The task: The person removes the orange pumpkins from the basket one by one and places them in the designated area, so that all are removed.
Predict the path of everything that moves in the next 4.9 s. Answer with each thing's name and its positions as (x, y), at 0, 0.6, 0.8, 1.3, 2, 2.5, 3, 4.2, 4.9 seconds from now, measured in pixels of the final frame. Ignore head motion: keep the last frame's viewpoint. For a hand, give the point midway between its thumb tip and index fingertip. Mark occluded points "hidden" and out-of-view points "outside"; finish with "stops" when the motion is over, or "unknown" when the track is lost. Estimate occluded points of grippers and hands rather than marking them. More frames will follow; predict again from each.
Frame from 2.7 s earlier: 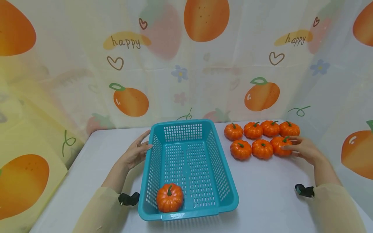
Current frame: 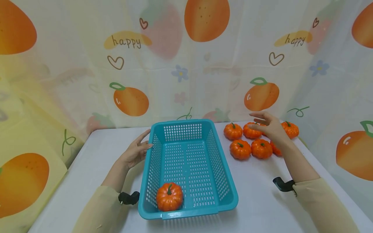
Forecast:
small orange pumpkin: (170, 197) (170, 197) (170, 197) (170, 197) (170, 197) (169, 196) (171, 194) (194, 142) (234, 111)
right hand: (245, 119) (211, 134) (201, 143) (182, 162) (167, 183) (167, 193) (168, 191) (194, 140) (235, 108)

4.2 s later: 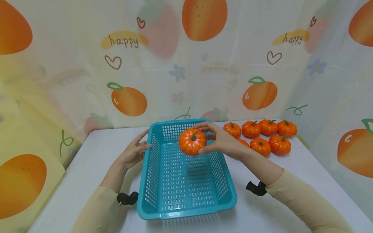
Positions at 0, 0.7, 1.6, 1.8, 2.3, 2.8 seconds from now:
small orange pumpkin: (192, 142) (233, 110) (289, 112) (297, 121) (305, 137) hidden
right hand: (192, 139) (233, 107) (288, 110) (296, 118) (305, 132) unknown

